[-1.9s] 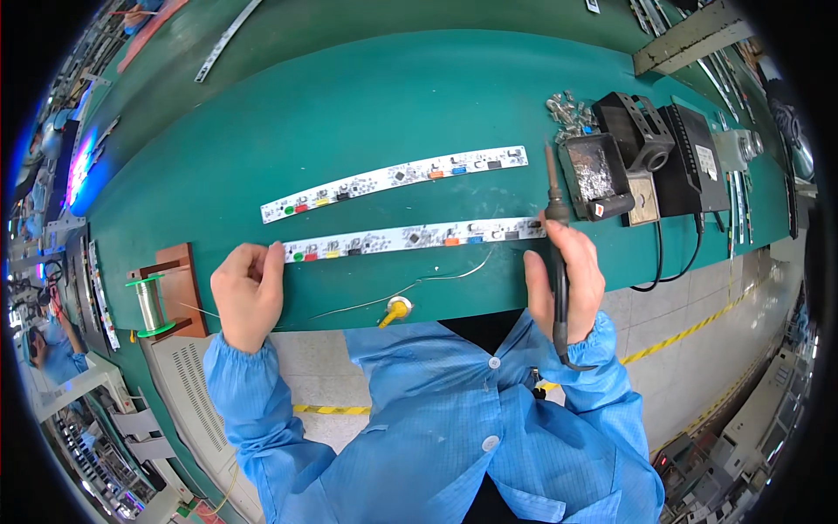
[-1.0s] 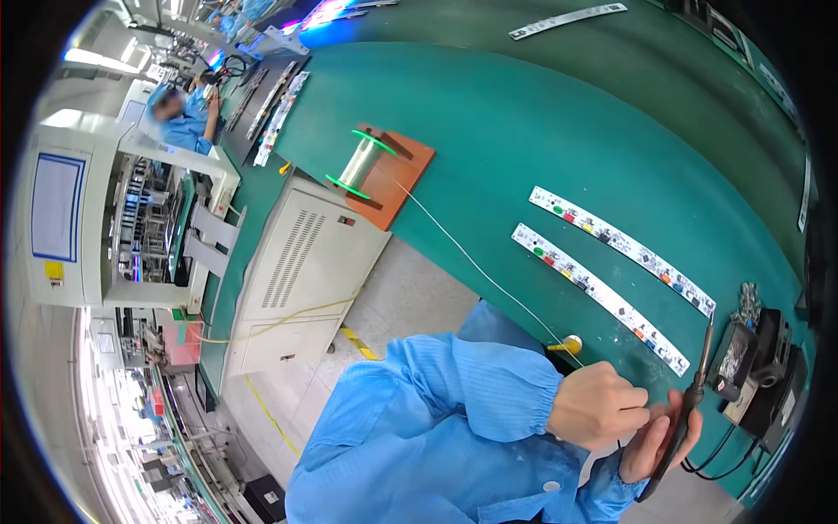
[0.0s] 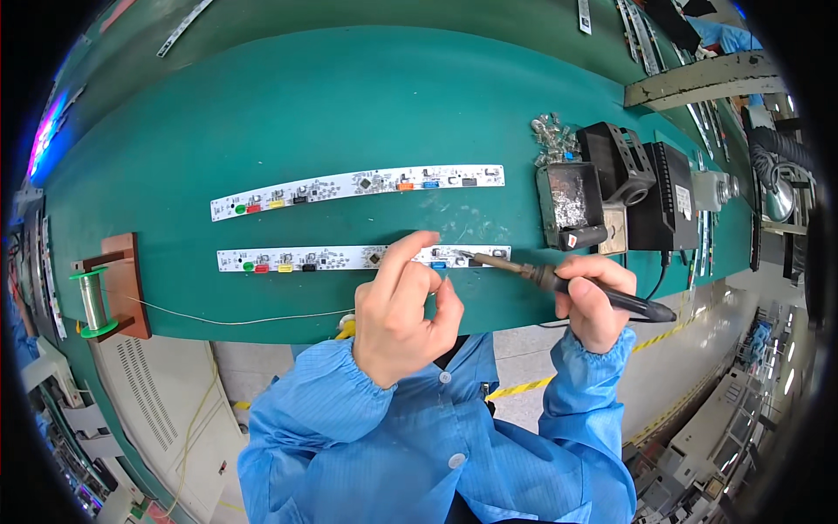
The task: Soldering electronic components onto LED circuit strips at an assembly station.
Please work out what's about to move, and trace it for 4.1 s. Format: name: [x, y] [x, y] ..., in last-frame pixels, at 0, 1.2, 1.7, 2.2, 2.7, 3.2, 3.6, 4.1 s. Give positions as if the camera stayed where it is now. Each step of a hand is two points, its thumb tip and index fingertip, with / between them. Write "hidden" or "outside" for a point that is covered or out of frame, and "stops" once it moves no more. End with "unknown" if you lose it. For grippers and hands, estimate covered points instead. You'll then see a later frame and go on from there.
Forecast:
soldering iron: [570, 283] [562, 268] [590, 298] [545, 249] [528, 250] [547, 253] [543, 250] [526, 248]
solder wire: [288, 318] [289, 319] [284, 313] [304, 305] stops
white LED circuit strip: [364, 258] [364, 258] [364, 258] [364, 258] [363, 227] [360, 229] [361, 230] [374, 235]
left hand: [438, 282]/[431, 291] [440, 283]/[436, 289] [436, 290]/[440, 281] [208, 250]/[198, 240] [222, 240]/[216, 237] [210, 245]/[213, 245] [212, 245]/[214, 245] [234, 264]/[230, 259]
right hand: [574, 286]/[560, 268] [570, 263]/[551, 256] [579, 318]/[587, 280] [521, 253]/[546, 220] [504, 254]/[527, 221] [514, 256]/[549, 221] [511, 256]/[543, 219] [506, 259]/[529, 220]

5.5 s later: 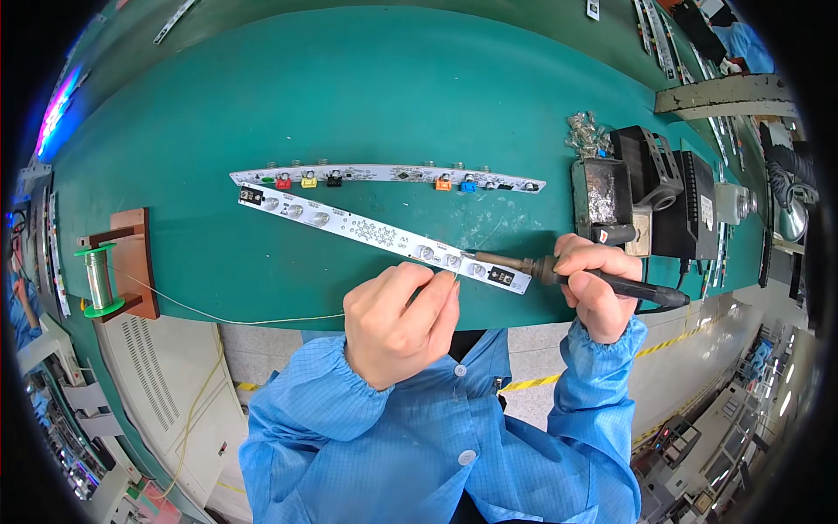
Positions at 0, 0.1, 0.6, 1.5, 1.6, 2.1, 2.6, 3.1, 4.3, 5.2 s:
soldering iron: [574, 276] [573, 275] [618, 310] [561, 275] [590, 285] [580, 281] [577, 281] [544, 272] [564, 269] [600, 285]
solder wire: [288, 320] [288, 321] [226, 316] [281, 324] [281, 324] [281, 324] [281, 324] [281, 324] [297, 315] [310, 310]
white LED circuit strip: [381, 236] [381, 236] [381, 236] [365, 267] [382, 284] [154, 73] stops
white LED circuit strip: [389, 173] [389, 173] [389, 173] [389, 173] [389, 173] [389, 173] [395, 233] [404, 288] [408, 261] [402, 261]
left hand: [443, 286]/[449, 279] [442, 287]/[449, 279] [328, 301]/[327, 290] [234, 239]/[246, 225] [255, 239]/[275, 218] [276, 20]/[262, 15] [364, 237]/[380, 224] [375, 299]/[393, 286] [435, 325]/[456, 312] [471, 304]/[473, 303]
right hand: [573, 283]/[560, 269] [576, 284]/[560, 266] [613, 322]/[616, 290] [536, 276]/[555, 259] [563, 283]/[595, 279] [545, 287]/[592, 275] [533, 284]/[582, 266] [515, 281]/[545, 253] [529, 274]/[561, 248] [601, 281]/[594, 269]

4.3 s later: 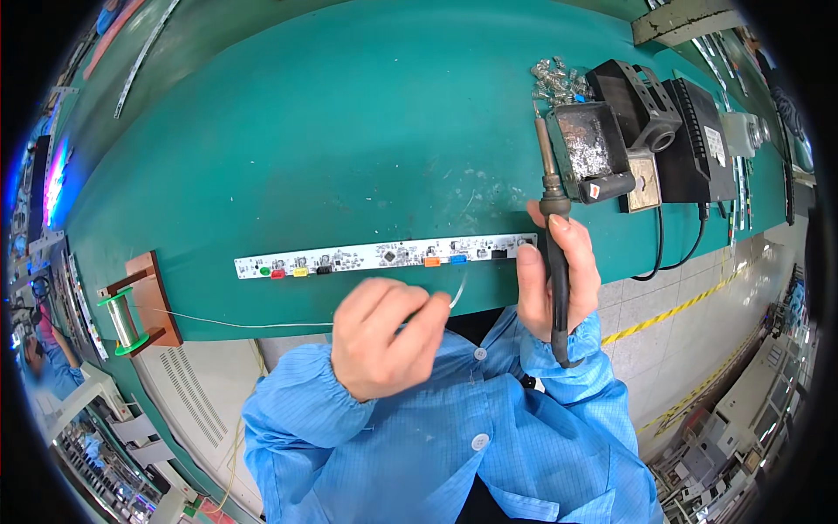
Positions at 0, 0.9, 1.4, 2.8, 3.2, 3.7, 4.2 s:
soldering iron: [557, 236] [600, 247] [591, 238] [536, 338] [481, 363] [477, 359] [525, 349]
solder wire: [288, 325] [296, 319] [292, 311] [259, 323] stops
white LED circuit strip: [386, 255] [381, 256] [381, 256] [372, 254] stops
left hand: [429, 314]/[442, 299] [461, 288]/[458, 288] [457, 279]/[452, 280] [392, 288]/[388, 289] [402, 284]/[396, 286] [406, 278]/[399, 276] [394, 289]/[392, 284]
right hand: [522, 247]/[546, 213] [600, 244]/[591, 230] [590, 235]/[577, 223] [518, 360]/[538, 322] [467, 350]/[464, 344] [476, 348]/[453, 344] [523, 344]/[521, 329]

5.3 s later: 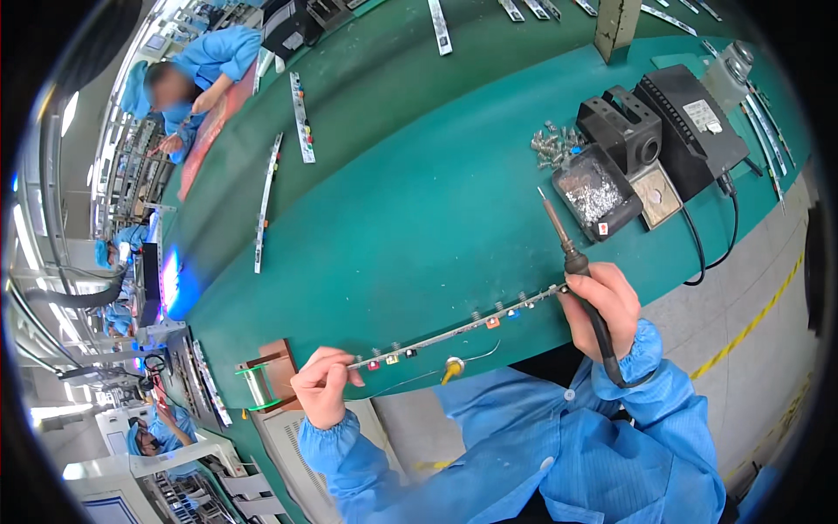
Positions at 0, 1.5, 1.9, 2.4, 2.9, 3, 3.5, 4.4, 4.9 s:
soldering iron: [583, 288] [625, 264] [586, 280] [583, 269] [588, 276] [585, 283] [520, 358] [515, 355] [643, 291]
solder wire: [406, 381] [406, 381] [406, 381] [380, 390] [370, 397] [369, 395] [356, 408] stops
white LED circuit strip: [461, 329] [484, 305] [489, 302] [487, 306] stops
left hand: [337, 360]/[347, 354] [370, 347]/[374, 328] [410, 343]/[408, 324] [482, 363]/[483, 352] [460, 363]/[459, 359] [461, 362]/[463, 357] [442, 354]/[438, 349] [444, 355]/[440, 350] [440, 369]/[437, 370]
right hand: [567, 294]/[576, 275] [602, 287]/[618, 254] [575, 290]/[571, 262] [566, 292]/[568, 260] [578, 304]/[584, 263] [583, 314]/[582, 272] [521, 372]/[504, 356] [521, 368]/[494, 359] [627, 333]/[637, 288]

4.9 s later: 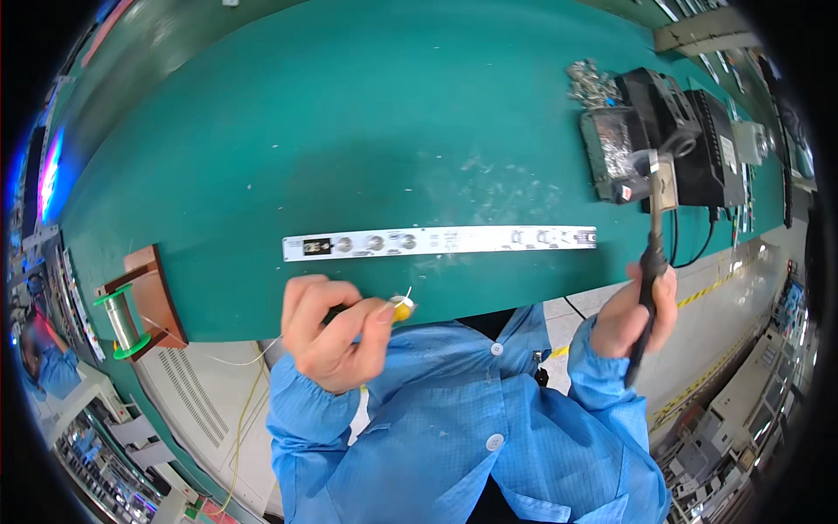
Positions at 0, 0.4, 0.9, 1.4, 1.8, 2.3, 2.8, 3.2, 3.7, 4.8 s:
soldering iron: [652, 272] [642, 238] [640, 246] [630, 237] [629, 238] [631, 242] [631, 244] [628, 241] [625, 232] [623, 231]
solder wire: [255, 358] [299, 349] stops
white LED circuit strip: [441, 240] [443, 236] [336, 143] [98, 117] [122, 50] stops
left hand: [377, 306]/[376, 309] [289, 267]/[291, 224] [180, 258]/[169, 230] [108, 131]/[104, 154] [106, 108]/[116, 111] [197, 37]/[189, 34] [356, 55]/[342, 23] [357, 54]/[340, 25] [361, 51]/[339, 24] [364, 53]/[341, 20]
right hand: [626, 310]/[644, 267] [629, 265]/[642, 219] [631, 269]/[643, 230] [620, 263]/[635, 227] [618, 263]/[633, 226] [612, 266]/[632, 226] [615, 274]/[634, 234] [612, 267]/[632, 230] [612, 252]/[629, 216] [611, 252]/[628, 216]

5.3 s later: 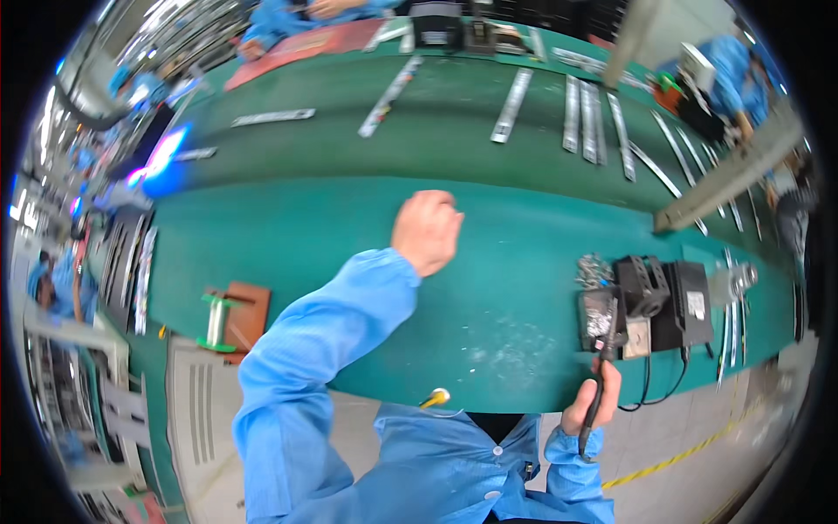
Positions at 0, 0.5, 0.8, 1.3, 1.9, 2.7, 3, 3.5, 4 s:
soldering iron: [598, 376] [592, 386] [589, 386] [589, 386] [597, 378] [599, 375] [568, 352] [575, 370] [576, 381]
solder wire: [426, 413] [426, 413] [426, 413] [426, 413] [426, 413] [426, 413] [426, 413] [426, 413] [475, 392]
bunch of LED circuit strips: [585, 118] [585, 118] [597, 117] [589, 114] [510, 155] [449, 305] stops
white LED circuit strip: hidden hidden hidden hidden hidden [457, 336] [459, 337] [457, 355] [453, 370]
left hand: [459, 217]/[451, 216] [529, 126]/[496, 103] [591, 139]/[546, 108] [559, 137]/[542, 111] [434, 187]/[439, 168] [400, 339]/[410, 319] [372, 322]/[372, 312] [349, 341]/[345, 336] [414, 419]/[424, 407]
right hand: [589, 384]/[605, 361] [570, 403]/[594, 380] [567, 403]/[587, 384] [567, 404]/[588, 386] [578, 390]/[600, 371] [587, 376]/[602, 355] [555, 354]/[572, 330] [559, 372]/[575, 350] [563, 395]/[575, 368]

